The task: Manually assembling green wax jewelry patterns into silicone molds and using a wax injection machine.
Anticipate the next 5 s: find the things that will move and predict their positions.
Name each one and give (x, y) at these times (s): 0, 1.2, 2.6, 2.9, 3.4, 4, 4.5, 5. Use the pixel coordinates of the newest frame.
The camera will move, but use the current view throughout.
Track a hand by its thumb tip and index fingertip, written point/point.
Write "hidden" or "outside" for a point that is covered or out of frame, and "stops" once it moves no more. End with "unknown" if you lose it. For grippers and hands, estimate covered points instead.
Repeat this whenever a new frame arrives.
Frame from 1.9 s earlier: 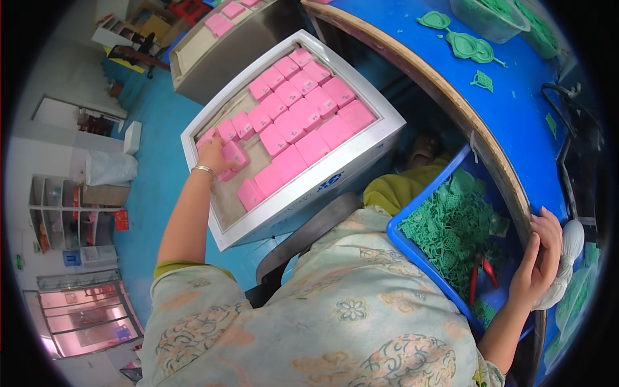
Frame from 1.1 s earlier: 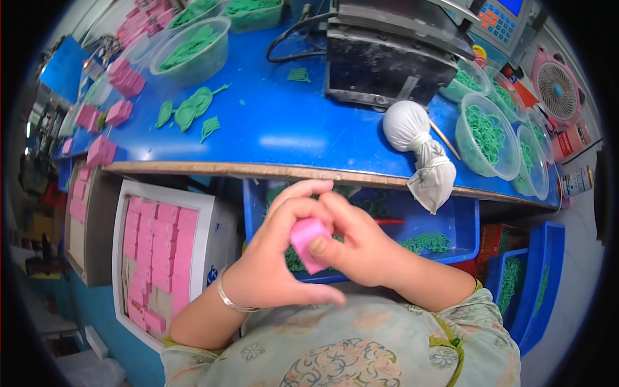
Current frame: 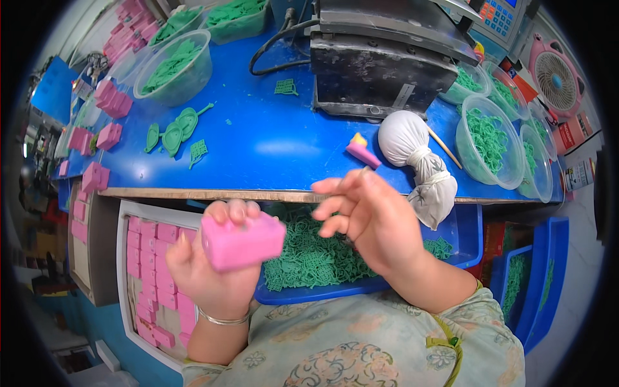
pink silicone mold with insert hole: (243, 241) (277, 258) (291, 253) (293, 249) (283, 251) (293, 258) (289, 257) (283, 155)
green wax ring pattern: hidden (273, 237) hidden hidden (289, 248) (293, 257) (306, 255) (360, 189)
left hand: (189, 240)/(221, 232) (224, 199)/(280, 213) (256, 218)/(296, 209) (312, 247)/(289, 221) (263, 233)/(277, 202) (250, 230)/(286, 201) (269, 250)/(283, 198) (301, 169)/(269, 128)
right hand: (366, 173)/(341, 181) (320, 296)/(321, 251) (301, 266)/(308, 250) (308, 256)/(310, 246) (315, 260)/(314, 214) (317, 264)/(306, 252) (334, 260)/(321, 244) (368, 207)/(354, 232)

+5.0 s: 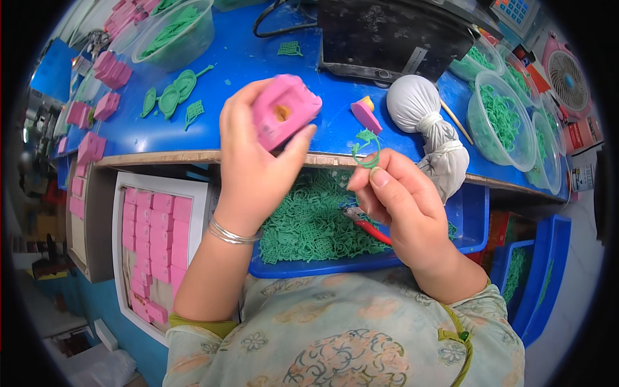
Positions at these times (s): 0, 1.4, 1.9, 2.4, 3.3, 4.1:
green wax ring pattern: (367, 149) (298, 183) (317, 205) stops
left hand: (303, 131)/(271, 84) (311, 205)/(305, 191) (324, 223)/(323, 213) (329, 225)/(329, 218) stops
right hand: (375, 169)/(359, 197) (309, 233)/(319, 248) (335, 213)/(327, 206) (333, 210)/(330, 211) stops

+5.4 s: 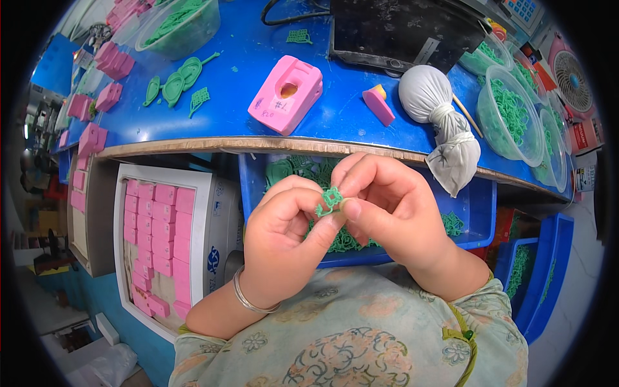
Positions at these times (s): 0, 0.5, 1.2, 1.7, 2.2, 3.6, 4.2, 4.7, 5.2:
green wax ring pattern: (330, 201) (332, 202) (333, 201) (333, 203) (329, 209) (334, 191) (339, 203) (342, 205) (344, 204)
left hand: (337, 218)/(332, 214) (337, 220)/(332, 214) (338, 216)/(334, 213) (331, 213)/(327, 177) (337, 226)/(334, 192) (308, 200)/(324, 201) (328, 220)/(321, 206) (333, 224)/(326, 211) unknown
right hand: (346, 208)/(348, 201) (351, 206)/(351, 206) (353, 207)/(346, 199) (348, 210)/(347, 196) (342, 219)/(343, 208) (359, 191)/(345, 191) (343, 206)/(344, 196) (344, 206)/(342, 193) (348, 201)/(346, 188)

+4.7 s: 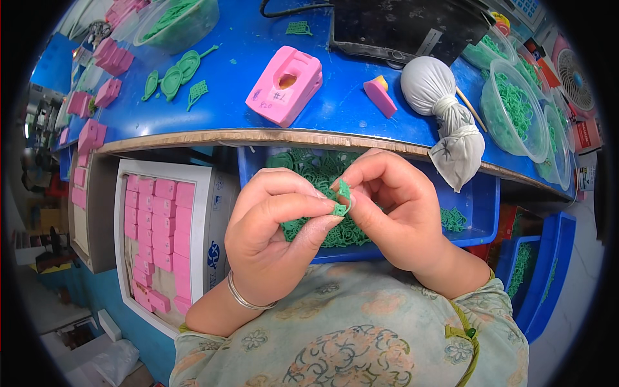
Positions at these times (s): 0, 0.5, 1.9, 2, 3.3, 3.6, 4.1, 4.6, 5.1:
pink silicone mold with insert hole: (284, 85) (284, 85) (284, 85) (284, 85) (284, 85) (308, 108) (271, 195) (278, 225) (289, 224)
green wax ring pattern: (341, 198) (344, 197) (336, 183) (336, 183) hidden hidden hidden hidden hidden
white cloth powder bag: (443, 111) (443, 111) (443, 111) (443, 111) (443, 111) (443, 111) (443, 111) (301, 220) (387, 150)
right hand: (344, 199)/(342, 186) (348, 195)/(346, 181) (352, 192)/(358, 189) (352, 192)/(359, 189) (549, 133)/(553, 131) (525, 135)/(541, 122) (376, 220)/(378, 180) (379, 232)/(354, 204) (407, 182)/(403, 145)

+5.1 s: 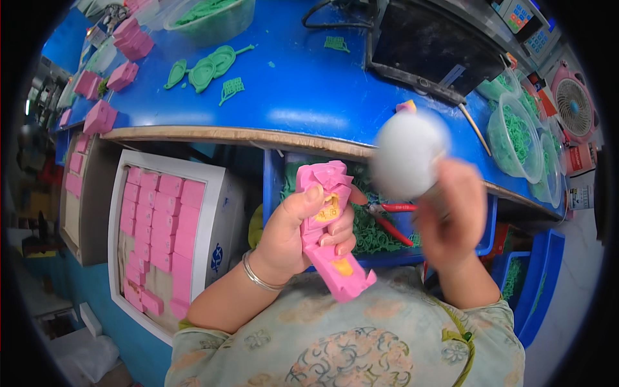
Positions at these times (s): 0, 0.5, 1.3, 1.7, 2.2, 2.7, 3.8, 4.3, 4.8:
pink silicone mold with insert hole: (331, 227) (351, 239) (343, 230) (341, 212) (345, 230) (354, 260) (353, 212) (349, 225) (363, 218)
small pink and yellow mold insert: (406, 106) (406, 106) (406, 106) (404, 142) (351, 205) hidden (349, 205) (348, 213) (359, 207)
white cloth powder bag: (418, 166) (452, 135) stops
left hand: (304, 179)/(355, 199) (355, 245)/(368, 221) (343, 229)/(337, 191) (326, 212)/(326, 185) (324, 221)/(339, 193) (358, 258)/(350, 231) (349, 202)/(342, 184) (343, 190)/(343, 180) (349, 211)/(345, 185)
right hand: (428, 195)/(435, 163) (364, 230)/(365, 180) (392, 175)/(401, 149) (409, 160)/(412, 143) (364, 236)/(368, 194) (349, 214)/(362, 215) (361, 207)/(361, 193) (341, 237)/(341, 219) (351, 234)/(349, 214)

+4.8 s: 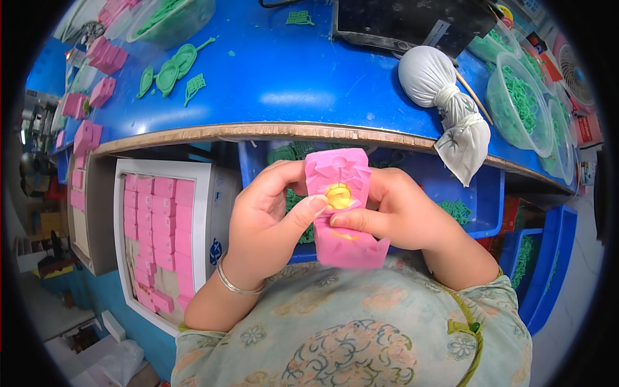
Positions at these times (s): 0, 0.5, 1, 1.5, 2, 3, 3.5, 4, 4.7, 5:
pink silicone mold with insert hole: (344, 207) (337, 203) (327, 189) (328, 202) (363, 226) (230, 149) (277, 64) (366, 193) outside hidden
clear acrylic plate: hidden hidden hidden hidden hidden (402, 151) (328, 211) (360, 184) (478, 104) (497, 37)
pink silicone mold block: hidden hidden hidden hidden hidden (415, 102) (315, 67) (315, 67) (299, 73) (301, 77)
left hand: (325, 201)/(320, 172) (320, 206)/(328, 152) (341, 219)/(325, 152) (348, 246)/(334, 167) (363, 255)/(367, 181) (336, 210)/(173, 53) (317, 119)/(267, 32) (366, 262)/(381, 244) (316, 100)/(278, 48) (326, 103)/(286, 47)
right hand: (332, 225)/(332, 202) (354, 191)/(361, 166) (343, 207)/(353, 177) (347, 210)/(334, 170) (358, 147)/(327, 199) (469, 228)/(411, 154) (394, 267)/(345, 209) (380, 258)/(350, 235) (561, 213)/(481, 104) (579, 101)/(494, 20)

